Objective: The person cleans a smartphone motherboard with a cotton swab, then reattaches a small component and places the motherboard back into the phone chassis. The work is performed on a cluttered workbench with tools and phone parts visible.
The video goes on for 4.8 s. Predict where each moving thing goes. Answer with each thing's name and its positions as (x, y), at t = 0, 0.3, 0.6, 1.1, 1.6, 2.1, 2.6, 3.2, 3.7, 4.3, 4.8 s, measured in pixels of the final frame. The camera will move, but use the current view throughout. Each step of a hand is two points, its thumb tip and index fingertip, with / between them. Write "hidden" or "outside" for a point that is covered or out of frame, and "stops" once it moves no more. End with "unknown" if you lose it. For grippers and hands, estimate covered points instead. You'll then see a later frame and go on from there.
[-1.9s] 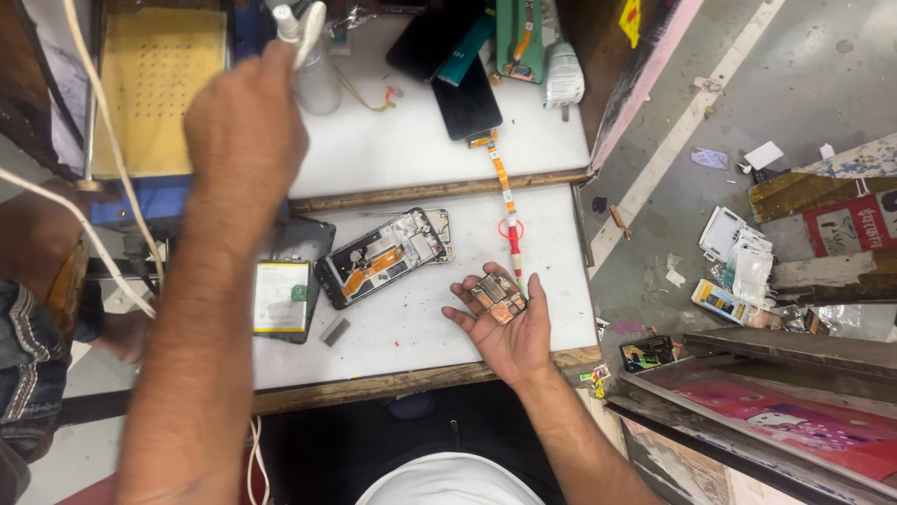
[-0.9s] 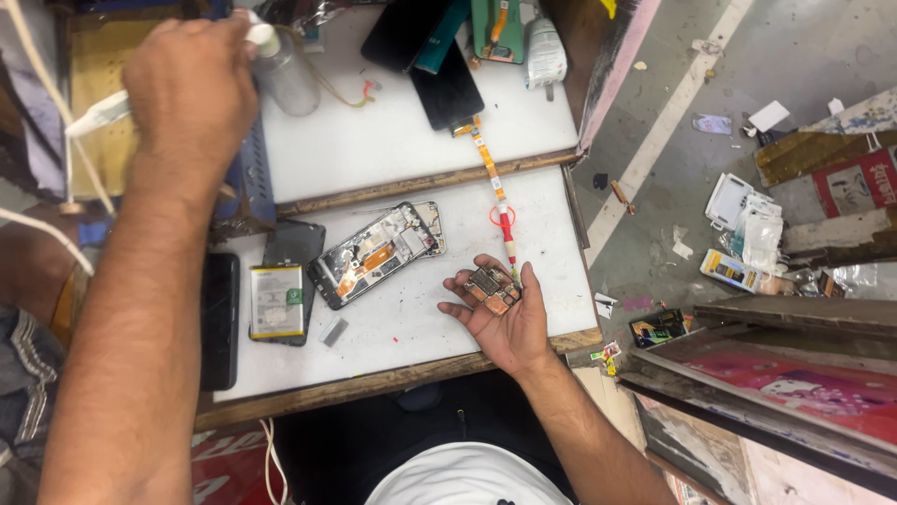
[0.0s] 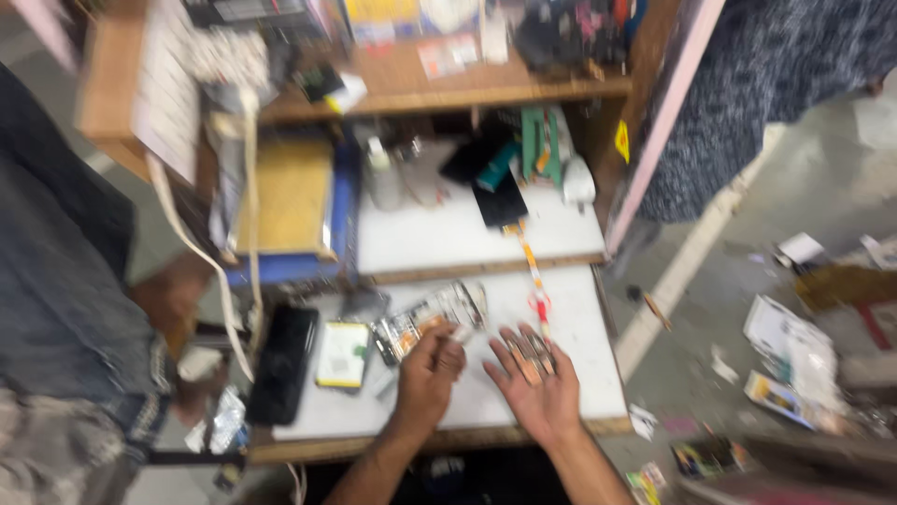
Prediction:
white cleaning brush: (436, 324) (486, 361) (496, 390) (493, 390) (487, 390) (499, 406) (494, 406) (505, 412) (506, 416) (477, 391) (468, 382)
smartphone motherboard: (531, 356) (532, 360) (536, 365) (534, 374) (531, 374) (522, 375) (520, 378) (516, 376) (524, 379) (530, 381) (521, 379)
left hand: (458, 339)/(464, 326) (465, 391)/(481, 357) (475, 408)/(501, 387) (484, 409)/(508, 388) (477, 418)/(509, 384) (483, 421)/(517, 395) (481, 416)/(511, 397) (496, 433)/(521, 403) (493, 425)/(524, 401) (479, 414)/(495, 386) (459, 406)/(481, 374)
right hand: (553, 344)/(521, 329) (563, 343)/(523, 334) (579, 343)/(527, 335) (578, 349)/(525, 348) (576, 348)/(521, 344) (568, 351)/(511, 350) (566, 353)/(510, 352) (587, 359)/(506, 352) (584, 357)/(515, 357) (582, 353)/(518, 348) (570, 349)/(511, 347)

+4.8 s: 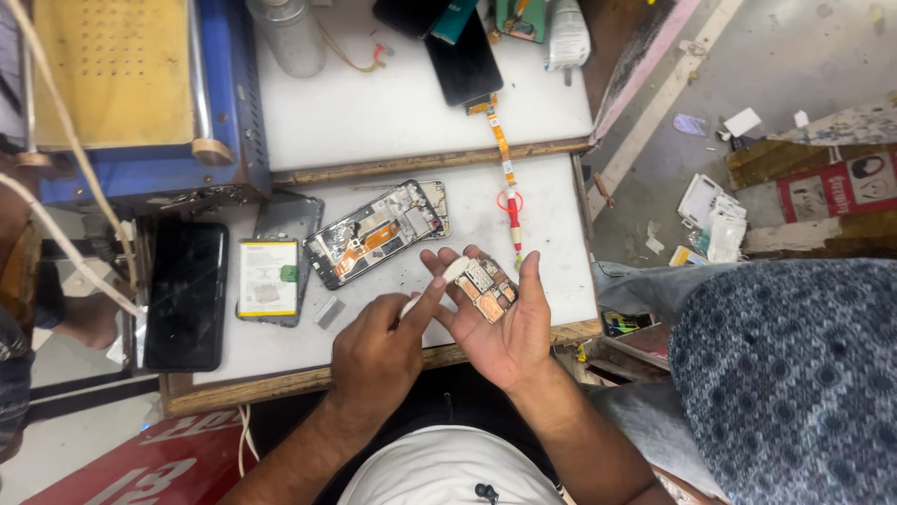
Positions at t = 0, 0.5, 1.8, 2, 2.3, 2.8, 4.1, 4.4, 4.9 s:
white cleaning brush: (425, 295) (434, 312) (467, 336) (450, 317) (449, 322) (444, 316) (431, 309) (457, 309) (454, 295)
smartphone motherboard: (485, 288) (473, 279) (511, 314) (509, 314) (514, 315) (512, 317) (482, 287) (477, 299) (476, 302)
left hand: (415, 319)/(441, 287) (444, 314)/(443, 299) (451, 355)/(489, 329) (438, 346)/(474, 314) (441, 352)/(471, 316) (436, 351)/(470, 314) (434, 330)/(428, 294) (456, 334)/(453, 285) (443, 344)/(454, 284)
right hand: (540, 252)/(475, 254) (543, 270)/(455, 256) (548, 260)/(525, 290) (540, 267)/(524, 288) (541, 266)/(527, 287) (537, 266)/(527, 287) (511, 249)/(493, 218) (494, 264)/(486, 219) (503, 255)/(468, 246)

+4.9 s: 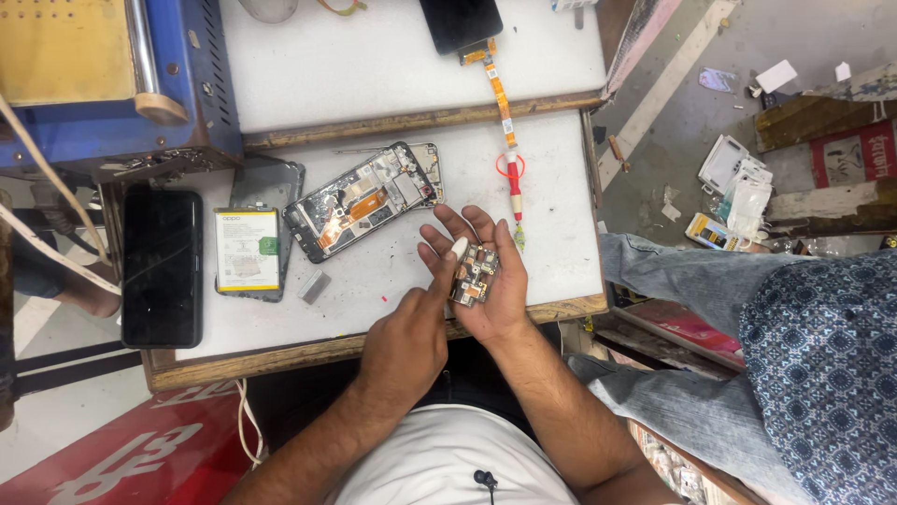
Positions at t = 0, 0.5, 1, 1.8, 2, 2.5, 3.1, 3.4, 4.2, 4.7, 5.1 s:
white cleaning brush: (451, 267) (470, 284) (482, 276) (449, 285) (428, 294) (490, 280) (484, 284) (485, 281) (488, 252) (466, 277) (470, 251)
smartphone motherboard: (475, 274) (500, 267) (507, 277) (519, 260) (498, 249) (489, 253) (482, 255) (483, 252) (478, 235) (477, 241) (482, 246)
left hand: (440, 317)/(451, 255) (447, 337)/(473, 278) (454, 338)/(484, 282) (433, 347)/(448, 286) (427, 322)/(410, 268) (466, 343)/(484, 285) (454, 338)/(481, 288) (459, 335)/(486, 281) (465, 307)/(482, 260) (447, 323)/(466, 275) (449, 314)/(463, 260)
right hand: (504, 224)/(467, 213) (537, 214)/(512, 201) (556, 225)/(524, 208) (571, 206)/(546, 201) (535, 202)/(517, 173) (518, 202)/(500, 189) (521, 195)/(491, 185) (526, 192)/(490, 187) (536, 172)/(482, 180) (530, 179)/(482, 184) (524, 187)/(471, 189)

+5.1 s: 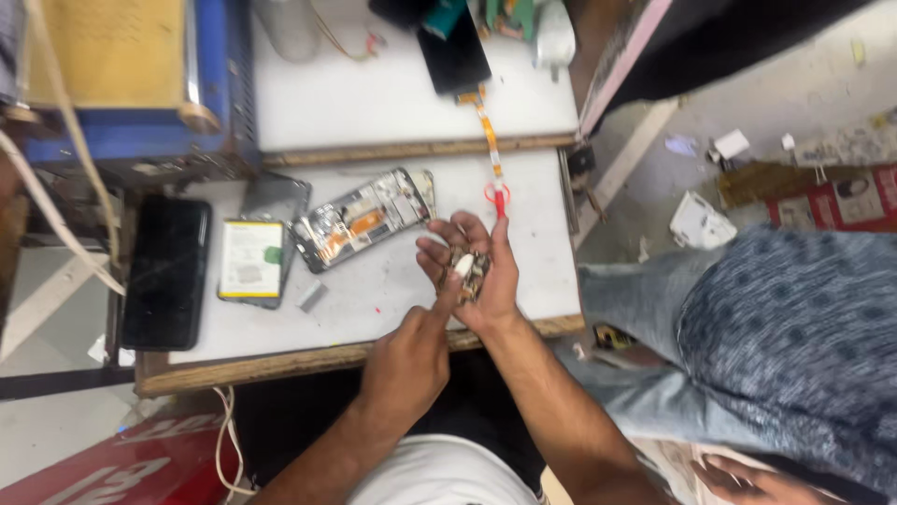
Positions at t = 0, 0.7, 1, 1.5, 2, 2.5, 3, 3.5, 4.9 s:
white cleaning brush: (458, 276) (483, 271) (466, 260) (469, 289) (455, 280) (451, 264) (471, 294) (447, 307) (402, 292)
smartphone motherboard: (469, 274) (461, 270) (450, 255) (460, 278) (457, 275) (455, 274) (462, 277) (468, 278) (474, 279)
left hand: (438, 337)/(452, 283) (463, 328)/(473, 276) (448, 313)/(461, 262) (448, 335)/(468, 286) (439, 328)/(451, 280) (441, 324)/(448, 272) (446, 338)/(472, 291) (420, 357)/(441, 309) (394, 350)/(398, 290)
right hand: (508, 221)/(461, 221) (524, 220)/(466, 197) (508, 207)/(439, 193) (523, 222)/(455, 199) (515, 219)/(452, 193) (512, 222)/(454, 189) (527, 222)/(461, 188) (526, 221)/(469, 198) (521, 220)/(478, 198)

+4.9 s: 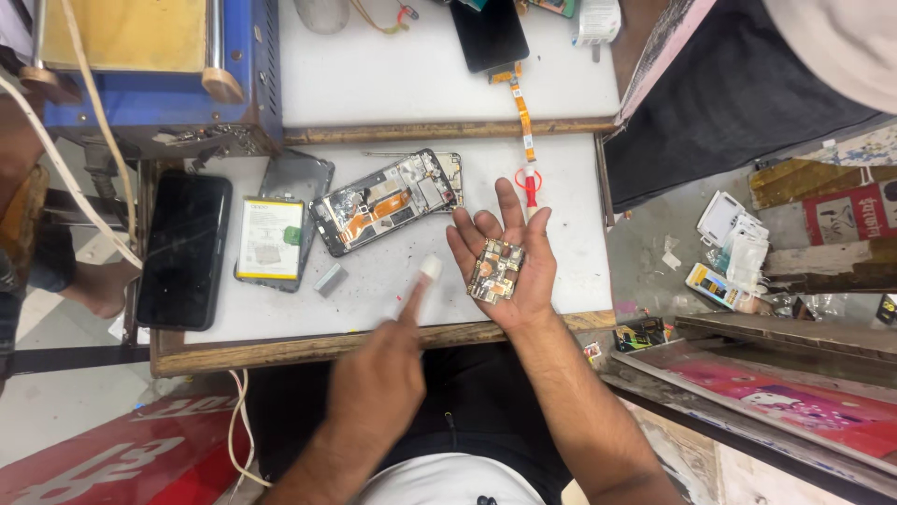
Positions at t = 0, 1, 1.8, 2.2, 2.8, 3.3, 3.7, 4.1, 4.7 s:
white cleaning brush: (423, 281) (346, 49) stops
smartphone motherboard: (496, 271) (477, 288) (454, 277) (441, 271) (431, 263) (439, 262) (442, 259) (447, 265) (448, 301)
black smartphone in a case: (184, 251) (184, 251) (184, 251) (184, 251) (191, 228) (193, 234) (197, 244) (191, 254) (191, 254)
left hand: (411, 341)/(418, 278) (467, 323)/(477, 278) outside/(489, 422) (470, 310)/(429, 263) (230, 261)/(182, 225) (232, 267)/(158, 227) (238, 264)/(167, 235) (286, 297)/(255, 268) (432, 329)/(424, 270)
right hand: (548, 210)/(504, 185) (508, 217)/(449, 212) (490, 231)/(452, 247) (487, 254)/(439, 236) (446, 260)/(417, 251) (455, 258)/(429, 246) (458, 256)/(428, 247) (465, 261)/(438, 246) (456, 290)/(433, 266)

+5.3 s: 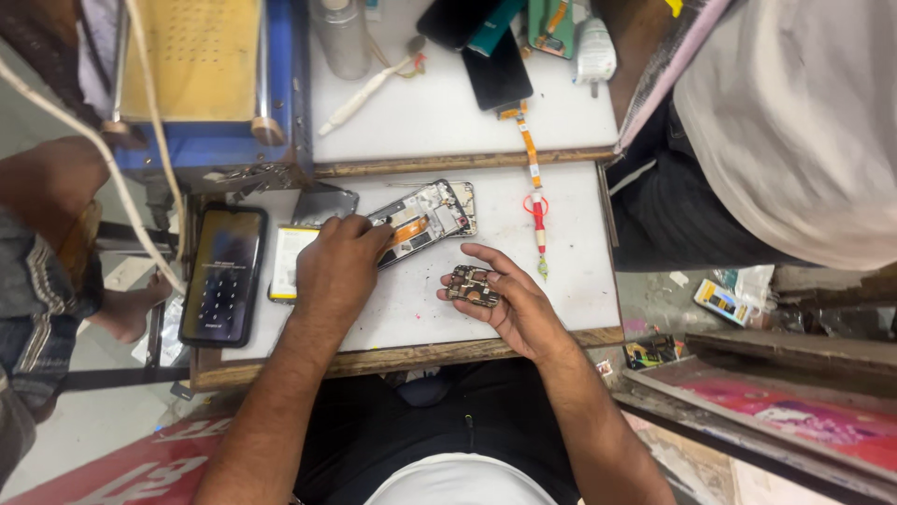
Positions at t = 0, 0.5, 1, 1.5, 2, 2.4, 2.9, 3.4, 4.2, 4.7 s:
smartphone motherboard: (472, 286) (476, 291) (472, 291) (471, 297) (471, 299) (480, 303) (480, 302) (481, 300) (484, 289) (472, 285)
tiny phone component: hidden hidden (425, 281) (445, 298) (446, 299) (456, 301) (457, 298) (460, 296) hidden hidden
left hand: (380, 245)/(387, 234) (383, 260)/(378, 254) (421, 291)/(422, 271) (445, 306)/(445, 288) (448, 311)/(442, 281) (453, 311)/(447, 283) (453, 309)/(452, 290) (454, 307)/(452, 288) (409, 271)/(406, 252) (388, 233)/(389, 221)
right hand: (491, 276)/(464, 248) (500, 272)/(470, 257) (491, 282)/(475, 270) (475, 300)/(466, 280) (461, 306)/(465, 285) (469, 310)/(475, 289) (467, 310)/(472, 293) (472, 308)/(474, 290) (475, 292)/(477, 275) (483, 296)/(474, 257)

